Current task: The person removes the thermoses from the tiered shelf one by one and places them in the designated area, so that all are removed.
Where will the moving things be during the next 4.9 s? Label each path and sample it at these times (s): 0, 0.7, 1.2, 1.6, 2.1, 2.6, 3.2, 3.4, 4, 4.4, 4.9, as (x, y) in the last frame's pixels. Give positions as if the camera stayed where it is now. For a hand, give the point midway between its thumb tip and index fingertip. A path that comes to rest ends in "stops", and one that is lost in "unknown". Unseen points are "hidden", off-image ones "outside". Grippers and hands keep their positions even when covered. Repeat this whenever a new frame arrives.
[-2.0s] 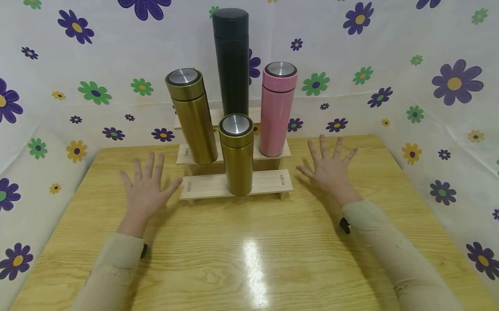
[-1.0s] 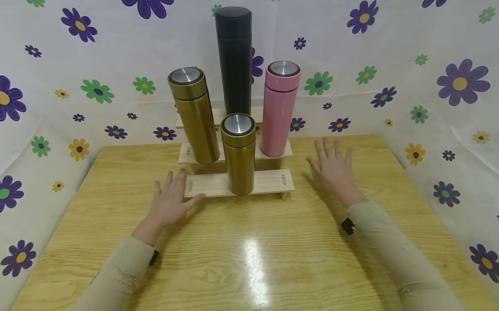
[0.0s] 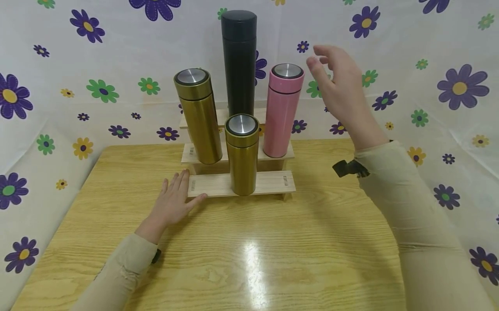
black thermos: (240, 66) (240, 66) (240, 66) (240, 66) (252, 61) (295, 40) (327, 68) (332, 80) (316, 112) (310, 123) (310, 125)
right hand: (311, 58) (257, 21) (233, 22) (231, 24) (245, 17) (293, 8) (339, 25) (339, 40) (319, 80) (311, 94) (310, 98)

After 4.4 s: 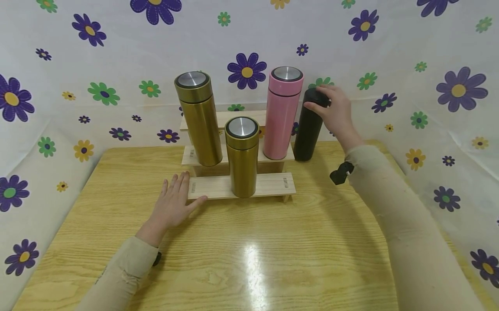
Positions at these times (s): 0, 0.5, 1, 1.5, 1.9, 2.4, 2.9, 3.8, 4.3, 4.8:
pink thermos: (281, 113) (281, 113) (281, 113) (281, 113) (281, 113) (280, 113) (280, 114) (307, 118) (341, 131) (351, 135)
right hand: (310, 96) (309, 100) (311, 102) (314, 90) (299, 70) (279, 80) (278, 83) (310, 87) (343, 99) (356, 103)

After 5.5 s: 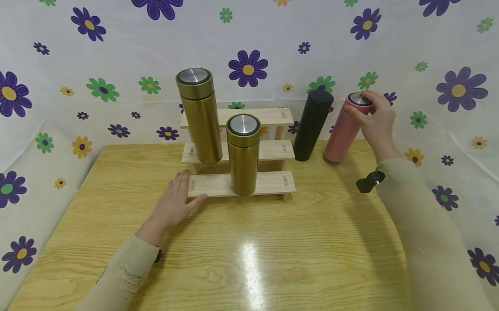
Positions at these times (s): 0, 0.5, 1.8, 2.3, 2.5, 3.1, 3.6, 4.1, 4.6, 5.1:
gold thermos: (243, 155) (243, 155) (243, 155) (243, 155) (243, 155) (243, 155) (243, 155) (244, 155) (272, 149) (312, 146)
right hand: (353, 100) (352, 104) (355, 106) (321, 103) (299, 111) (248, 129) (239, 134) (240, 135) (271, 125) (316, 121)

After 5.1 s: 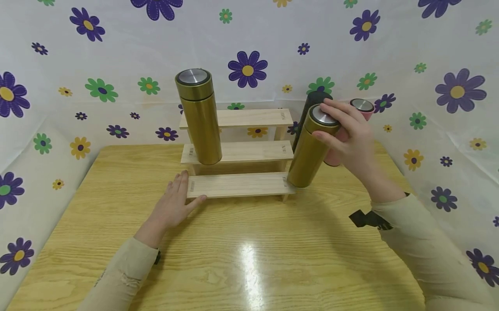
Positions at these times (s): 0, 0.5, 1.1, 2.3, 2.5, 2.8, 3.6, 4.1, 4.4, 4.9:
gold thermos: (312, 147) (339, 150) (352, 156) (360, 161) (360, 161) (360, 161) (366, 157) stops
right hand: (315, 122) (344, 126) (359, 131) (369, 137) (369, 138) (369, 137) (344, 131) (277, 119) (243, 112) (204, 96)

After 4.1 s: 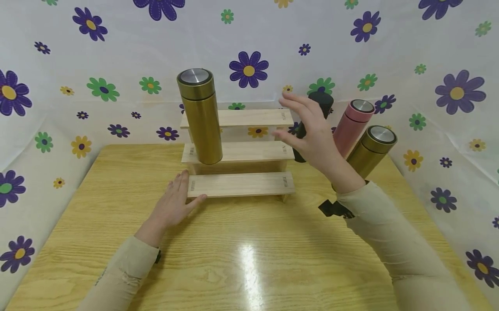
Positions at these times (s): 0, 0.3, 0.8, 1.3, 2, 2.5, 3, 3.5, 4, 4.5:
gold thermos: (202, 117) (202, 117) (202, 117) (202, 118) (206, 117) (245, 122) (288, 130) (321, 135) (324, 146) (323, 150)
right hand: (278, 119) (244, 112) (206, 95) (192, 91) (198, 89) (242, 93) (292, 101) (328, 104) (330, 120) (328, 126)

